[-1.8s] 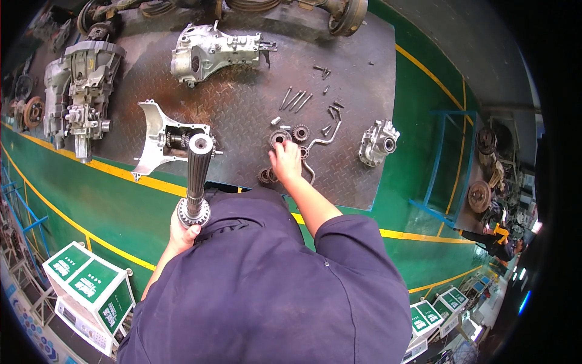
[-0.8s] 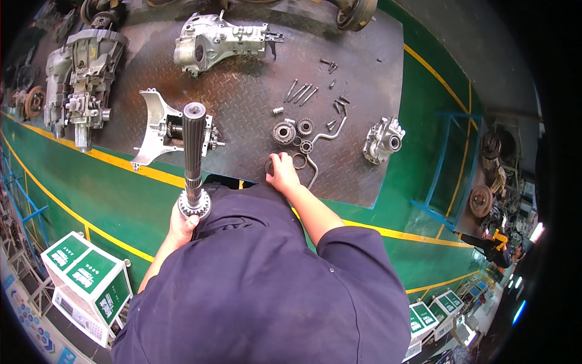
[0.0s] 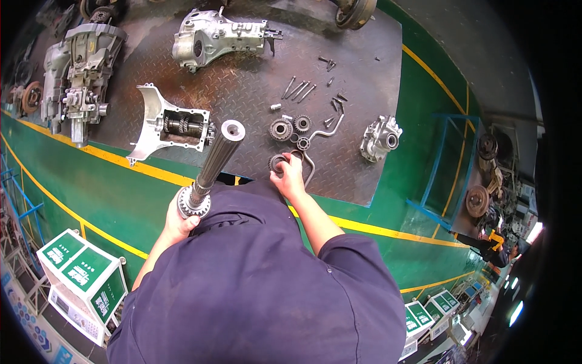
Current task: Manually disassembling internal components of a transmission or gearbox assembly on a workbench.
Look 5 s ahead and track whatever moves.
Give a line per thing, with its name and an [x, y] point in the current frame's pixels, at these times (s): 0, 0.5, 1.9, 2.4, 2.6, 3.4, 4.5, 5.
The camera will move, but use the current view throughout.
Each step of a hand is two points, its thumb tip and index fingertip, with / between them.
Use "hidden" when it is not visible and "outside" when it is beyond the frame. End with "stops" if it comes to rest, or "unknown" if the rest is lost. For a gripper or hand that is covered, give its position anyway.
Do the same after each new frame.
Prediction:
long splined transmission shaft: [208, 175] [208, 169] [233, 161] [237, 164] [244, 168] [254, 181] [280, 186] [265, 188]
steel helical gear: [278, 164] [279, 166] [325, 171] [328, 173] [328, 173] [328, 173] hidden hidden
small needle bearing cage: hidden hidden [259, 174] [270, 171] [274, 170] [302, 163] [254, 191] [227, 199]
left hand: [199, 221]/[197, 189] [199, 220]/[199, 187] [212, 211]/[207, 181] [212, 210]/[206, 179] [217, 210]/[211, 179] [224, 212]/[220, 186] [238, 218]/[235, 188] [226, 225]/[224, 193]
right hand: [272, 174]/[279, 167] [274, 176]/[281, 168] [314, 172]/[329, 164] [262, 177]/[256, 167] [261, 168]/[260, 157] [304, 181]/[329, 134] [261, 210]/[263, 177] [317, 179]/[332, 164]

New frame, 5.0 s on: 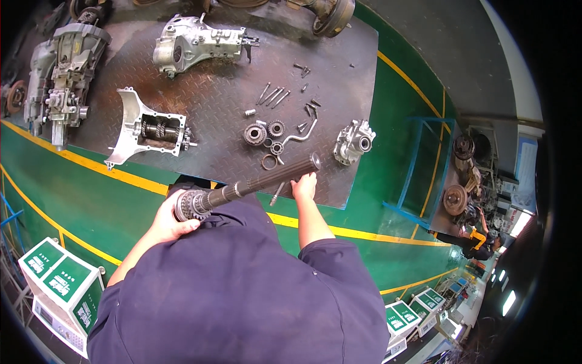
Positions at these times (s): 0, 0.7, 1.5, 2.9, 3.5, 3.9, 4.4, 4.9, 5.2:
long splined transmission shaft: [238, 189] [246, 183] [256, 184] [237, 198] [142, 152] [138, 173] [147, 177] [153, 176] [148, 178]
steel helical gear: hidden [325, 162] [299, 167] [206, 200] [153, 180] [154, 199] [160, 204] stops
small needle bearing cage: [202, 202] [209, 197] [228, 193] hidden hidden hidden hidden hidden hidden
steel ball bearing: [276, 148] [276, 148] [276, 148] [276, 148] [276, 148] [275, 147] [268, 161] [274, 159] [279, 157]
left hand: [201, 227]/[199, 195] [207, 219]/[205, 194] [218, 216]/[214, 191] [213, 229]/[210, 185] [172, 209]/[166, 177] [172, 224]/[166, 195] [175, 229]/[169, 198] stops
right hand: [291, 183]/[306, 167] [315, 183]/[334, 141] [283, 204]/[301, 128] [222, 230]/[214, 176] [257, 176]/[265, 170] [269, 157]/[283, 143] [263, 169]/[273, 156] [270, 166]/[280, 153] [259, 150]/[282, 131]

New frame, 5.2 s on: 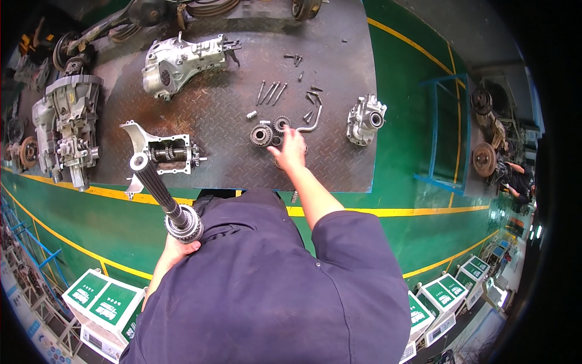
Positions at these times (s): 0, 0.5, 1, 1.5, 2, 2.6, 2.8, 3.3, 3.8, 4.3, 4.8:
long splined transmission shaft: [165, 200] [168, 203] [168, 193] [173, 200] [173, 199] [199, 170] [214, 168] [251, 183] [262, 178] stops
steel helical gear: [184, 223] [184, 226] [184, 221] [188, 226] [184, 226] [193, 199] [200, 196] [223, 202] [229, 196] [233, 196] [221, 207]
thin brass synchronizer ring: [282, 161] [282, 161] [282, 161] [282, 161] [282, 161] [284, 165] [289, 160] [253, 155] [213, 203] [221, 201] [203, 214]
toothed synchronizer sleeve ring: [261, 136] [254, 144] [257, 167] stops
small splined hub gear: [261, 135] [261, 135] [261, 135] [261, 142] [312, 146] stops
left hand: [200, 245]/[190, 216] [200, 248]/[192, 223] [200, 244]/[192, 218] [204, 248]/[194, 221] [200, 247]/[191, 220] [206, 220]/[194, 199] [211, 218]/[196, 197] [225, 225]/[214, 202] [231, 220]/[219, 195] [234, 221]/[223, 199] [233, 230]/[221, 201]
right hand: [272, 149]/[290, 126] [254, 157]/[258, 133] [258, 178]/[259, 154] [258, 154]/[261, 130] [305, 151]/[319, 136] [284, 174]/[286, 158] [283, 162]/[288, 154] [279, 172]/[288, 99] [235, 210]/[238, 155] [248, 211]/[246, 157] [226, 231]/[224, 179]

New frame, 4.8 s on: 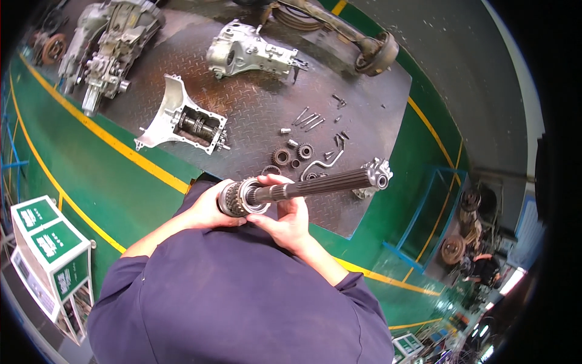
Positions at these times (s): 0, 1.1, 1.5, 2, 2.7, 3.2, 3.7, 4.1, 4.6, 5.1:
long splined transmission shaft: [291, 190] [209, 173] [211, 172] [225, 170] [232, 165] [264, 173] [275, 178] [279, 183] [282, 189] [283, 201]
steel helical gear: [242, 197] [199, 196] [200, 195] [209, 192] [214, 188] [230, 191] [234, 194] [234, 196] [238, 198] [240, 203]
thin brass synchronizer ring: [252, 197] [203, 192] [203, 192] [212, 189] [218, 184] [239, 188] [244, 190] [244, 193] [248, 196] [250, 203]
steel ball bearing: [312, 177] [312, 177] [312, 177] [312, 178] [341, 171] [357, 147] [271, 181] [272, 187] [276, 192] [284, 201]
left hand: [246, 223]/[244, 192] [209, 221]/[202, 190] [209, 220]/[204, 189] [216, 219]/[209, 180] [218, 216]/[215, 183] [232, 217]/[230, 187] [237, 217]/[234, 191] [236, 219]/[234, 192] [235, 222]/[237, 193] [235, 225]/[237, 196]
right hand: [249, 221]/[268, 174] [277, 172]/[291, 171] [315, 182]/[334, 179] [313, 184]/[322, 174] [346, 176]/[334, 160] [338, 169]/[351, 130] [268, 200]/[284, 139] [268, 207]/[276, 155] [273, 212]/[284, 164] [270, 219]/[272, 189]

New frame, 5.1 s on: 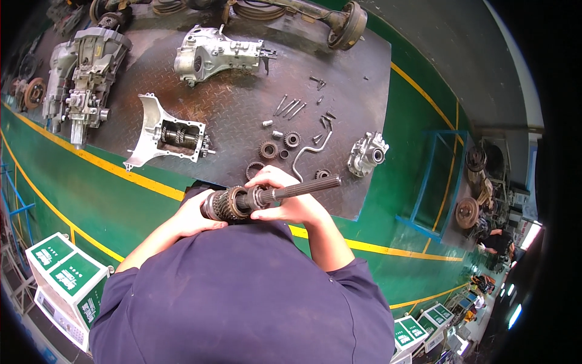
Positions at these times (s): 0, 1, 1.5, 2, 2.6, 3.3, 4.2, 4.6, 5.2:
long splined transmission shaft: [271, 195] [258, 196] [258, 255] [239, 268] [228, 248] [236, 223] [221, 193] [213, 179] [206, 187]
steel helical gear: [228, 205] [222, 195] [216, 230] [202, 241] [194, 221] [200, 207] [191, 193] [190, 191] [193, 208]
thin brass synchronizer ring: [237, 203] [229, 194] [228, 237] [212, 248] [203, 227] [209, 210] [197, 193] [194, 188] [195, 204]
steel ball bearing: [258, 197] [258, 200] [240, 253] [214, 263] [207, 238] [226, 218] [305, 199] [310, 188] [313, 186]
left hand: [226, 227]/[225, 198] [220, 218]/[220, 192] [207, 245]/[216, 220] [188, 250]/[198, 228] [183, 234]/[192, 207] [190, 223]/[196, 197] [187, 212]/[188, 190] [191, 213]/[186, 189] [201, 227]/[191, 206]
right hand: [254, 216]/[250, 186] [243, 211]/[252, 193] [227, 264]/[234, 240] [201, 276]/[207, 249] [213, 247]/[214, 224] [247, 194]/[223, 215] [311, 196]/[298, 204] [311, 188]/[307, 197] [257, 162]/[260, 144]

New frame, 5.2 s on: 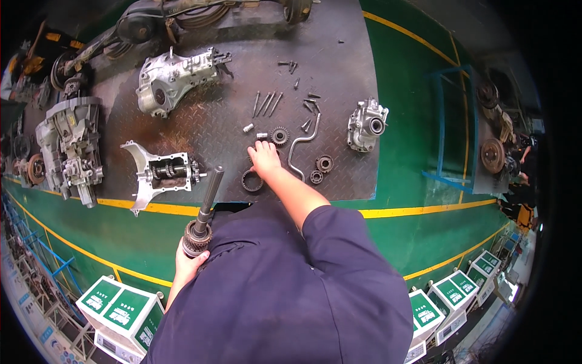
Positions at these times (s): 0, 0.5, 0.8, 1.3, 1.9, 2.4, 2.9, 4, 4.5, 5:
long splined transmission shaft: [205, 214] [224, 210] [236, 207] [249, 200] [264, 201] [267, 195] [279, 188] [257, 193] [236, 195] [242, 194]
steel helical gear: [197, 237] [211, 233] [219, 229] [228, 224] [239, 220] [241, 215] [248, 208] [234, 215] [218, 220] [224, 220]
thin brass synchronizer ring: [198, 232] [214, 228] [224, 225] [233, 219] [246, 214] [248, 209] hidden [240, 209] [223, 215] [229, 215]
large gear with brass ring: [257, 152] [262, 160] [276, 157] [302, 161] [291, 172] [275, 179] [252, 204] [328, 137] [306, 152] [308, 154]
left hand: [209, 253]/[197, 234] [221, 248]/[208, 234] [229, 247]/[216, 232] [235, 243]/[221, 223] [240, 238]/[228, 218] [242, 234]/[232, 214] [250, 231]/[237, 208] [239, 233]/[228, 216] [228, 239]/[216, 223] [233, 238]/[222, 220]
right hand: [255, 168]/[252, 149] [266, 166]/[259, 153] [277, 170]/[275, 144] [300, 173]/[301, 144] [304, 192]/[291, 150] [281, 199]/[302, 134] [261, 219]/[271, 162] [321, 150]/[342, 122] [303, 161]/[314, 138] [310, 155]/[316, 144]

